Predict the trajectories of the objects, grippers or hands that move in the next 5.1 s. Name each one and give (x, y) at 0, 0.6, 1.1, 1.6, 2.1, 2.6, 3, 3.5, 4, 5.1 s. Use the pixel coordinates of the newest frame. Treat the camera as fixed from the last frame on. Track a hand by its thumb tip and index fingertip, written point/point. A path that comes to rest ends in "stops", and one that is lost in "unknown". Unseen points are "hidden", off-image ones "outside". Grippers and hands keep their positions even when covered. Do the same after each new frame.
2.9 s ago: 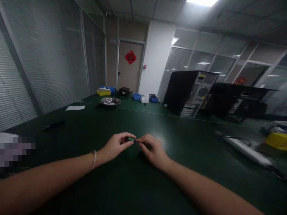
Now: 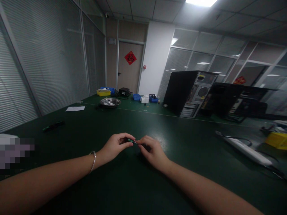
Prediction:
thin metal tweezers: (138, 144) (138, 145) (138, 145) (139, 141) (139, 141) (138, 145) (138, 146) (139, 141) hidden (143, 140)
small black plastic housing: hidden hidden hidden hidden hidden (131, 151) (131, 150) (132, 148) (134, 145) (134, 146)
small green circuit board: hidden hidden hidden hidden hidden (135, 152) (137, 151) (140, 147) (139, 144) (137, 146)
left hand: (133, 145)/(136, 140) (133, 147)/(135, 141) (133, 146)/(135, 140) (133, 146)/(136, 145) (134, 149)/(139, 152) (136, 162)/(134, 150) (135, 160)/(136, 148) (135, 157)/(138, 145) (136, 154)/(138, 141) (136, 155)/(139, 142)
right hand: (141, 146)/(135, 144) (140, 146)/(135, 145) (140, 147)/(135, 146) (142, 143)/(137, 142) (141, 144)/(137, 142) (139, 156)/(136, 147) (138, 155)/(136, 145) (138, 153)/(138, 136) (137, 147)/(139, 136) (136, 147)/(138, 139)

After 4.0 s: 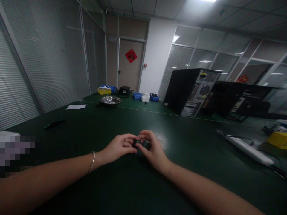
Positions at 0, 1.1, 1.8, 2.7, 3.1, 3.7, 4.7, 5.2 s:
thin metal tweezers: hidden (144, 138) (146, 138) (141, 139) (140, 141) stops
small black plastic housing: (135, 143) (135, 144) (134, 141) (133, 138) stops
small green circuit board: (139, 142) (138, 144) (134, 141) (133, 139) (132, 138) (132, 140) (132, 139) (133, 138)
left hand: (137, 152)/(139, 140) (137, 153)/(139, 140) (135, 145)/(139, 137) (132, 139)/(135, 137) (133, 142)/(136, 136) (133, 143)/(136, 138) (134, 141)/(136, 136) (133, 144)/(136, 133)
right hand: (138, 146)/(140, 134) (137, 145)/(139, 137) (140, 141)/(138, 139) (142, 144)/(137, 139) (141, 145)/(135, 138) (140, 146)/(134, 139) (141, 144)/(135, 138) (140, 145)/(135, 142)

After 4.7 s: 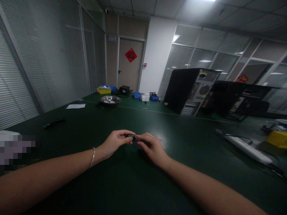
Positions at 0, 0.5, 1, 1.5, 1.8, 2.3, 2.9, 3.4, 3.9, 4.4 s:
small green circuit board: hidden hidden hidden hidden hidden hidden hidden (136, 152) (138, 148) (139, 143)
left hand: (133, 140)/(135, 134) (133, 142)/(135, 131) (133, 140)/(134, 133) (133, 142)/(135, 136) (134, 140)/(135, 135) (135, 152)/(138, 151) (134, 144)/(138, 145) (135, 160)/(134, 147) (135, 158)/(137, 146) (134, 152)/(137, 141)
right hand: (140, 142)/(135, 136) (139, 143)/(135, 140) (140, 141)/(135, 139) (140, 142)/(135, 141) (140, 141)/(135, 140) (141, 139)/(136, 138) (140, 140)/(136, 139) (141, 157)/(135, 144) (139, 154)/(136, 140) (137, 146)/(138, 134)

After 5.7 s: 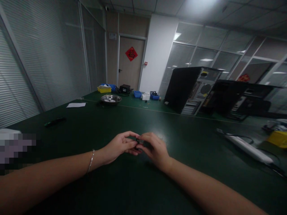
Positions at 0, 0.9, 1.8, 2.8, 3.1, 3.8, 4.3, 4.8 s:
small black plastic housing: (137, 142) (134, 141) (133, 138) (131, 137) (132, 138) (132, 139) (133, 138) (132, 136)
small green circuit board: (139, 142) (134, 141) (133, 138) (130, 136) (131, 137) (131, 139) (133, 138) (131, 135)
left hand: (139, 144)/(140, 138) (136, 145)/(140, 137) (131, 137)/(136, 133) (133, 139)/(134, 135) (133, 142)/(135, 136) (134, 141)/(136, 136) (133, 140)/(136, 132) (133, 139)/(132, 134)
right hand: (140, 148)/(138, 141) (139, 143)/(138, 142) (140, 142)/(137, 139) (141, 142)/(135, 136) (141, 142)/(135, 137) (140, 141)/(134, 137) (140, 142)/(136, 140) (142, 141)/(136, 138)

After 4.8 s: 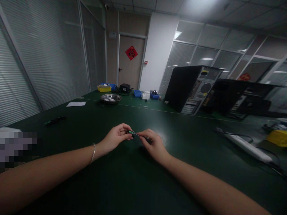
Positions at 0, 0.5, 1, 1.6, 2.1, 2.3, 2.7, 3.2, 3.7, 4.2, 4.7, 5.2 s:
small black plastic housing: hidden hidden hidden hidden hidden (132, 143) (134, 138) (135, 139) (135, 139) (136, 138) stops
small green circuit board: hidden hidden hidden hidden (137, 144) (138, 143) (141, 137) (140, 138) (137, 139) (137, 138) (137, 137) (135, 136)
left hand: (133, 136)/(132, 131) (133, 138)/(135, 133) (134, 136)/(135, 131) (134, 144)/(138, 146) (135, 144)/(134, 140) (136, 152)/(134, 142) (134, 145)/(137, 134) (135, 148)/(138, 136) (136, 147)/(138, 135) (135, 143)/(139, 133) (135, 143)/(139, 133) (135, 140)/(138, 134)
right hand: (142, 137)/(136, 135) (142, 139)/(136, 137) (141, 138)/(137, 135) (140, 138)/(137, 137) (139, 148)/(136, 137) (139, 147)/(136, 137) (141, 141)/(141, 131) (139, 144)/(138, 132) (138, 143)/(137, 133) (139, 142)/(138, 133) (139, 141)/(138, 132) (139, 144)/(135, 136)

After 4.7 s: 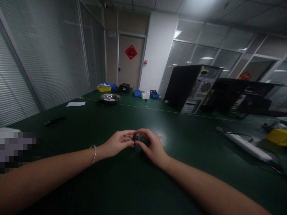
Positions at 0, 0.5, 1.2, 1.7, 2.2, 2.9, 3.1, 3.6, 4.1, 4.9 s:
small black plastic housing: (136, 138) (134, 137) (134, 134) (133, 134) (130, 135) (131, 136) (131, 133) (133, 137) (132, 134) (133, 136)
small green circuit board: (137, 138) (135, 137) (134, 134) (133, 134) (130, 135) (131, 135) (131, 133) (133, 137) (131, 133) (133, 135)
left hand: (135, 144)/(139, 133) (134, 141)/(138, 134) (134, 138)/(137, 133) (131, 134)/(135, 132) (132, 139)/(136, 134) (133, 139)/(136, 133) (130, 131)/(135, 130) (133, 141)/(136, 130) (133, 137)/(134, 131) (133, 137)/(134, 132)
right hand: (138, 142)/(137, 133) (138, 145)/(134, 137) (139, 140)/(137, 134) (141, 139)/(135, 134) (140, 140)/(134, 135) (140, 139)/(134, 134) (141, 138)/(135, 134) (139, 141)/(135, 138) (141, 140)/(135, 136) (141, 140)/(134, 136)

